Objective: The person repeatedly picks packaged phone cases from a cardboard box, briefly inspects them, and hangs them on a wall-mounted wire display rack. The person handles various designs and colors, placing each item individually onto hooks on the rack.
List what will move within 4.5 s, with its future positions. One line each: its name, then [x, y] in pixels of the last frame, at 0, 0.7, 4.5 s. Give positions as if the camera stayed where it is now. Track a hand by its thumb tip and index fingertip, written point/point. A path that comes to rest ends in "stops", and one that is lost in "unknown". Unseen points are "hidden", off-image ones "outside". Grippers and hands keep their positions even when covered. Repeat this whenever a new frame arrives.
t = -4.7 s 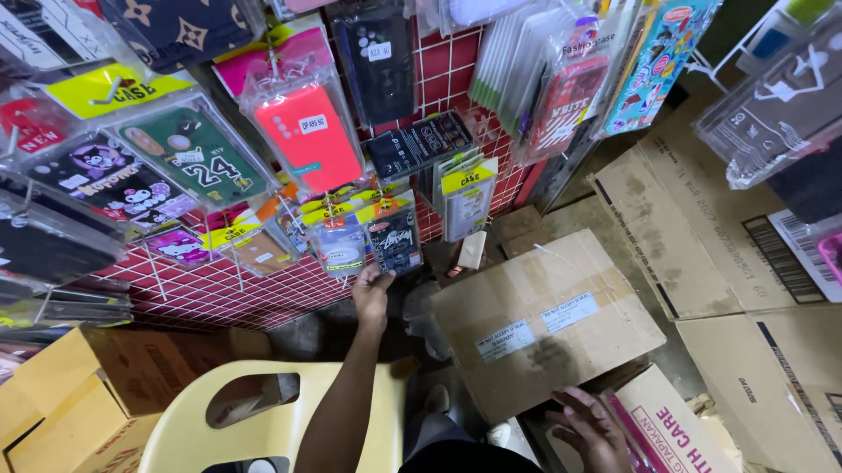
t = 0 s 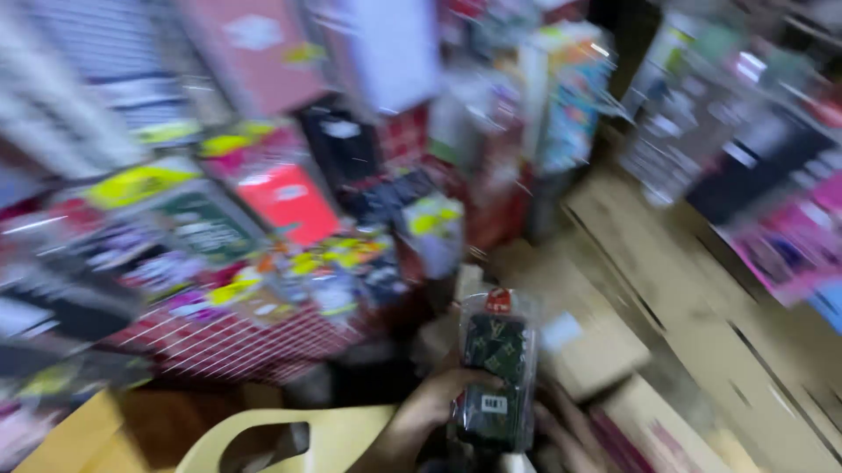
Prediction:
bunch of dark monogram phone cases: [496, 371] [607, 448] hidden
green number 24 phone case: [197, 223] hidden [307, 340]
left hand: [496, 384]/[495, 341] [592, 451]/[601, 455] [305, 361]/[303, 314]

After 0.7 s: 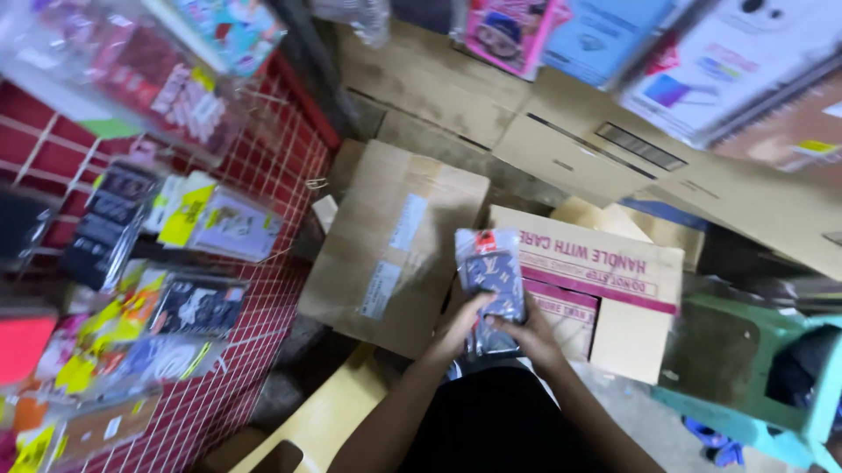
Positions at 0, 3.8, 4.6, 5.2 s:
bunch of dark monogram phone cases: [492, 292] hidden [505, 285] [506, 280]
green number 24 phone case: hidden [167, 413] [417, 273] [396, 274]
left hand: [492, 294]/[502, 290] [182, 432]/[146, 391] [422, 282]/[414, 263] [392, 286]/[375, 280]

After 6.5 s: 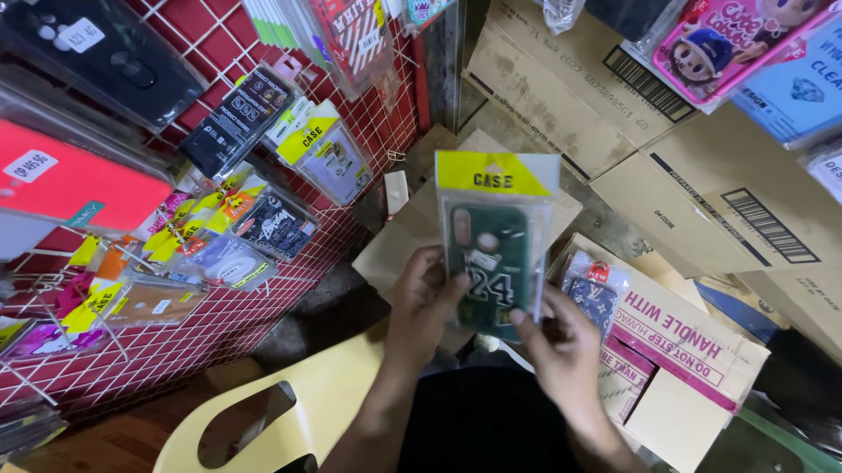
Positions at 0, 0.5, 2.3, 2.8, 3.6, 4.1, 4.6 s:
green number 24 phone case: [493, 256] [482, 253] [43, 294] [38, 242] [7, 238] stops
left hand: [466, 279]/[460, 254] [497, 243]/[539, 261] [30, 335]/outside [26, 272]/outside [405, 291]/[393, 271] [474, 293]/[457, 282] [458, 291]/[451, 282]
right hand: [512, 321]/[518, 289] [456, 356]/[463, 325] unknown

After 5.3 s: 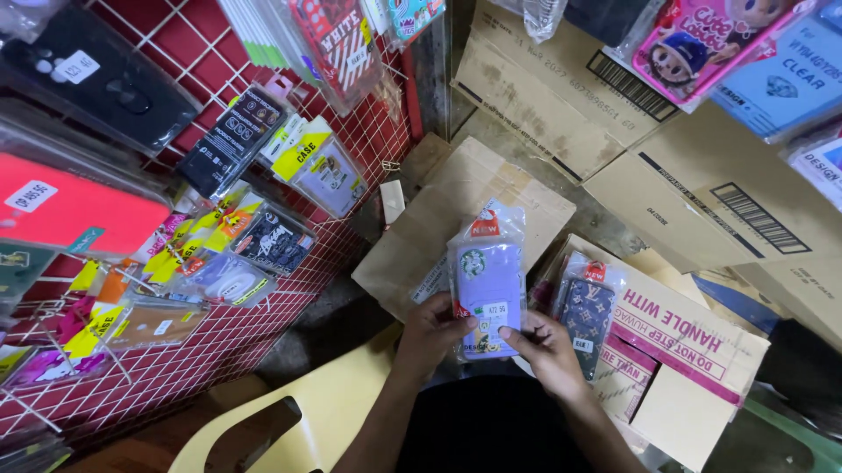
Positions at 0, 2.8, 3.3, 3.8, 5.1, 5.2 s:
purple Starbucks phone case: [489, 292] [24, 322] [20, 278] [28, 274] stops
black Squid Game phone case: [472, 266] [472, 266] [472, 266] [472, 266] [485, 284] [486, 285]
left hand: [474, 322]/[472, 304] [2, 359]/outside [6, 310]/outside [140, 321]/[84, 328] [472, 317]/[455, 288] [472, 320]/[454, 290]

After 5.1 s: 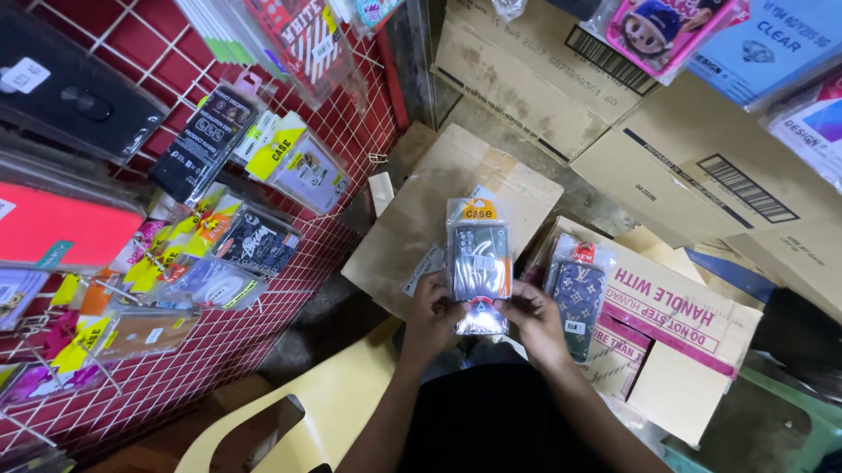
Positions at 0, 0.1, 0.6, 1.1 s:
black Squid Game phone case: [479, 272] [478, 273] [449, 287] [456, 264]
left hand: [467, 306]/[449, 278] [467, 309]/[448, 280] [454, 282]/[478, 270] [452, 279]/[452, 267]
right hand: [498, 305]/[498, 283] [498, 305]/[495, 289] [475, 338]/[474, 310] [501, 311]/[504, 293]

